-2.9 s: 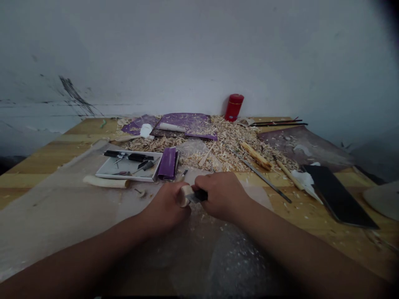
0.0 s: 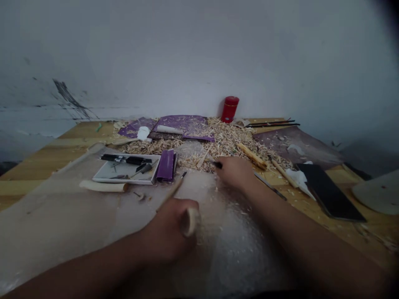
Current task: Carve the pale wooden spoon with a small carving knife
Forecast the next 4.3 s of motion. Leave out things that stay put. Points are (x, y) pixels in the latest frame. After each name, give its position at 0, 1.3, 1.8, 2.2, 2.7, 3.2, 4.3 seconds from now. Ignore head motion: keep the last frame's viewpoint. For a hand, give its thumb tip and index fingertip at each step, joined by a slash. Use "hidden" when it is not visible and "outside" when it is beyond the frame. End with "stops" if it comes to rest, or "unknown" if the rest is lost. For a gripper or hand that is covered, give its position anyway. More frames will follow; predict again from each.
pale wooden spoon: (190, 221) (194, 209) (190, 191) (187, 187) (185, 184) (185, 191) (186, 195)
black-handled carving knife: (216, 164) (205, 180) (212, 177) (209, 179) (211, 176) (201, 189) (203, 190)
left hand: (184, 224)/(182, 222) (199, 210)/(190, 223) (194, 193)/(193, 201) (192, 188)/(190, 197) (190, 184)/(189, 195) (192, 189)/(190, 199) (194, 194)/(190, 205)
right hand: (212, 169)/(214, 172) (207, 181)/(206, 182) (207, 178)/(210, 182) (203, 181)/(206, 184) (202, 180)/(198, 177) (203, 188)/(200, 184) (202, 189)/(203, 188)

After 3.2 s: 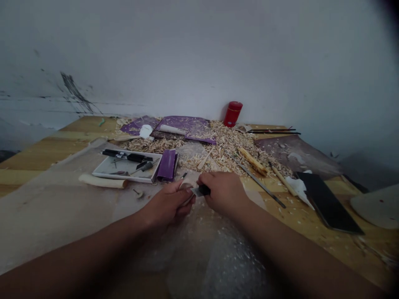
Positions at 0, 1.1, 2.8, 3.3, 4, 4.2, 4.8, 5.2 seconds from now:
black-handled carving knife: (202, 190) (204, 191) (203, 187) (199, 195) (200, 192) (197, 195) (210, 176) (197, 194)
left hand: (194, 190)/(191, 200) (195, 194)/(191, 206) (199, 197)/(193, 184) (196, 200)/(193, 201) (193, 197)/(187, 194) (194, 199)/(190, 197) (188, 205)/(186, 203) (187, 197)/(186, 196)
right hand: (204, 189)/(201, 185) (204, 191)/(204, 190) (203, 190)/(202, 187) (201, 191)/(197, 187) (201, 192)/(200, 190) (200, 195)/(198, 192) (213, 175)/(213, 174) (200, 193)/(198, 190)

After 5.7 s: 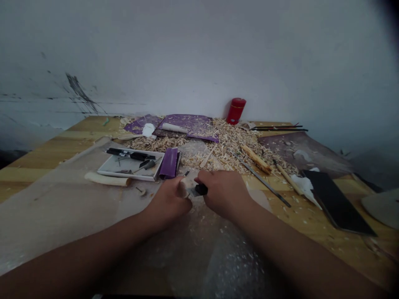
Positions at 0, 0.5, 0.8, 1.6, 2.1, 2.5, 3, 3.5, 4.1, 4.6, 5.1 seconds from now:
pale wooden spoon: (183, 189) (181, 184) (182, 185) (184, 193) (185, 193) (188, 208) (185, 192) (193, 221) (185, 178) stops
black-handled carving knife: (199, 189) (211, 172) (199, 190) (210, 177) (200, 195) (222, 163) (201, 192) (218, 167) (213, 171) (203, 177) (198, 183)
left hand: (188, 202)/(191, 195) (185, 196)/(182, 194) (187, 196)/(186, 194) (183, 206)/(182, 202) (184, 205)/(191, 201) (184, 219)/(184, 215) (183, 205)/(186, 201) (183, 225)/(184, 221) (197, 188)/(192, 181) (189, 175)/(188, 186) (188, 178)/(188, 187)
right hand: (204, 185)/(202, 185) (214, 173)/(215, 173) (202, 191)/(200, 188) (206, 179)/(208, 180) (200, 196)/(199, 192) (218, 169)/(220, 170) (201, 192)/(202, 190) (214, 172)/(215, 174) (206, 174)/(212, 173) (198, 184)/(205, 181) (193, 189)/(204, 185)

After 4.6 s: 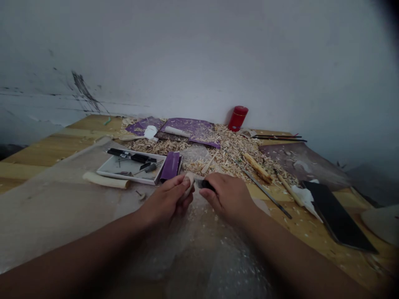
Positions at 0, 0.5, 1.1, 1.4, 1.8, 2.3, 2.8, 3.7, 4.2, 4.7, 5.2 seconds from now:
pale wooden spoon: (188, 184) (188, 185) (189, 191) (186, 184) (185, 188) (188, 185) (187, 184) (186, 185) (188, 185) (193, 195) (186, 183)
black-handled carving knife: (205, 184) (200, 190) (229, 159) (202, 185) (199, 192) (206, 174) (202, 186) (218, 167) (199, 193) (231, 159) (200, 189)
left hand: (191, 181)/(190, 193) (190, 185)/(190, 194) (190, 187)/(186, 201) (188, 181)/(185, 194) (190, 185)/(188, 195) (190, 187)/(185, 200) (188, 180)/(185, 194) (188, 185)/(184, 200) (193, 185)/(189, 195) (193, 191)/(188, 204) (191, 182)/(185, 193)
right hand: (201, 191)/(207, 188) (195, 196)/(206, 193) (219, 167)/(225, 172) (196, 192)/(207, 192) (195, 199)/(205, 196) (210, 176)/(220, 178) (196, 192)/(207, 192) (217, 170)/(222, 175) (195, 201)/(205, 197) (219, 167)/(225, 173) (197, 196)/(206, 195)

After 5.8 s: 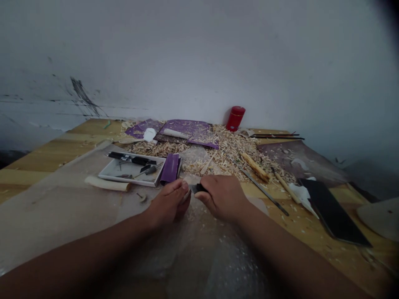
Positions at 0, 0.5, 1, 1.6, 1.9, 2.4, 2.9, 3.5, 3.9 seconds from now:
black-handled carving knife: (199, 188) (202, 184) (197, 193) (202, 185) (197, 194) (199, 199) (199, 191) (206, 186) (201, 197)
right hand: (201, 186)/(209, 185) (198, 193)/(206, 194) (192, 200)/(200, 196) (198, 193)/(206, 195) (193, 202)/(201, 200) (194, 207)/(201, 198) (195, 200)/(204, 194) (202, 195)/(210, 192) (198, 207)/(207, 198)

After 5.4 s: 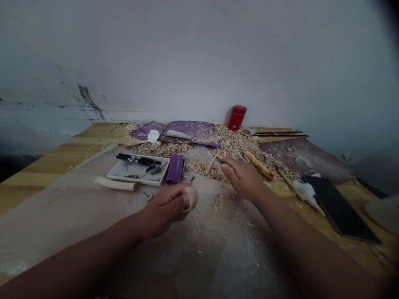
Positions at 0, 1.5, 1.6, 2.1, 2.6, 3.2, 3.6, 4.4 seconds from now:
pale wooden spoon: (191, 198) (190, 185) (191, 185) (190, 192) (190, 193) (189, 192) stops
black-handled carving knife: (224, 162) (205, 187) (206, 187) (205, 192) (205, 193) (208, 181) (202, 197) (201, 196)
left hand: (194, 200)/(188, 214) (200, 191)/(195, 186) (200, 192)/(195, 187) (200, 197)/(195, 197) (202, 201)/(194, 204) (203, 205)/(195, 203) (199, 201)/(192, 204) (195, 199)/(188, 203)
right hand: (218, 170)/(223, 175) (203, 194)/(210, 193) (204, 194)/(211, 193) (204, 199)/(210, 197) (204, 203)/(210, 194) (206, 189)/(211, 188) (198, 207)/(205, 198) (199, 203)/(205, 199)

